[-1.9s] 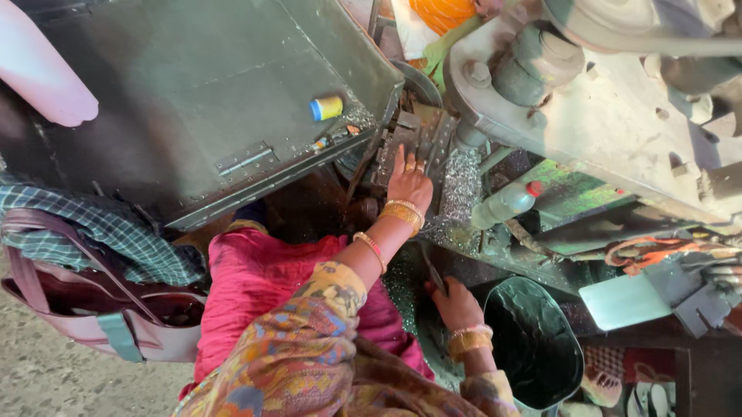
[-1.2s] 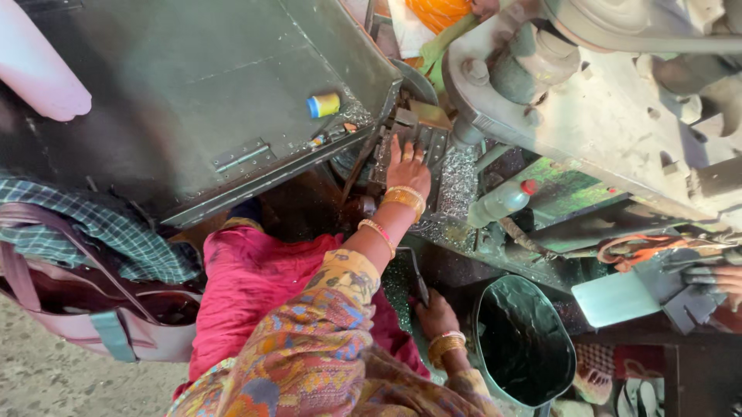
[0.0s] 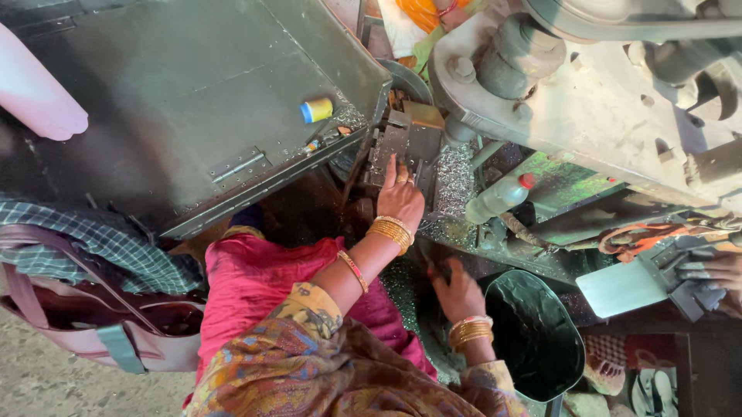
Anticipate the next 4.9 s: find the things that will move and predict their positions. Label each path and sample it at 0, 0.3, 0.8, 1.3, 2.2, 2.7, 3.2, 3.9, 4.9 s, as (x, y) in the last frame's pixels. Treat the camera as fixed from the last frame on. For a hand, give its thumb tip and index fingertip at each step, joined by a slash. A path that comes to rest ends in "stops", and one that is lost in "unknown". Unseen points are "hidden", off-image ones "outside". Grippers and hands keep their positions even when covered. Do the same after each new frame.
metal crank lever handle: (438, 271) (431, 282) (436, 276) (425, 290) (424, 287) (456, 272) (455, 268) (444, 259) (440, 273)
bunch of thin metal rods: (239, 167) (239, 167) (239, 167) (239, 167) (239, 167) (237, 161) (274, 151) hidden hidden
left hand: (410, 202)/(405, 197) (411, 193)/(405, 188) (411, 196)/(407, 183) (416, 186)/(412, 179) (418, 162)/(414, 146) (253, 172)/(230, 140) (279, 162)/(278, 142) (421, 191)/(413, 186) (415, 177)/(412, 172)
right hand: (432, 280)/(442, 266) (424, 289)/(432, 284) (425, 288)/(432, 284) (424, 290)/(434, 283) (423, 295)/(428, 288) (453, 247)/(465, 239) (449, 243)/(458, 238) (445, 266)/(458, 249) (432, 292)/(437, 285)

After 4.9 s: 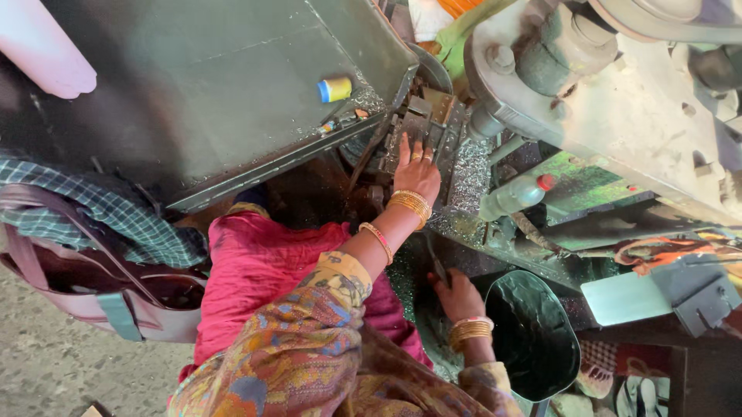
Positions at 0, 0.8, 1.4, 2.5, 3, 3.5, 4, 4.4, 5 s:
metal crank lever handle: (441, 272) (439, 270) (458, 252) (425, 277) (432, 278) (434, 275) (433, 271) (430, 281) (434, 274)
left hand: (428, 173)/(424, 168) (425, 175)/(429, 156) (441, 181)/(438, 181) (424, 186)/(421, 180) (422, 190)/(418, 186) (418, 195)/(416, 187) (421, 192)/(420, 182) (420, 192)/(412, 186) (427, 181)/(420, 178)
right hand: (431, 290)/(436, 284) (443, 275)/(460, 262) (459, 243)/(469, 235) (422, 285)/(429, 279) (420, 280)/(435, 276) (425, 283)/(437, 278) stops

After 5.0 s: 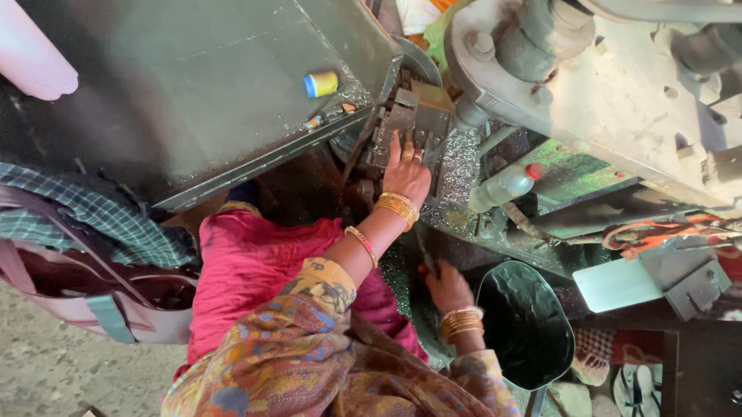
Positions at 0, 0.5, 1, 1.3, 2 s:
metal crank lever handle: (430, 265) (416, 277) (416, 276) (414, 267) (560, 313)
left hand: (419, 174)/(412, 171) (418, 162)/(414, 154) (415, 160)/(413, 146) (385, 162)/(383, 144) (336, 211)/(333, 190)
right hand: (423, 278)/(434, 269) (419, 282)/(425, 275) (408, 290)/(416, 283) (416, 278)/(429, 262) (390, 326)/(388, 311)

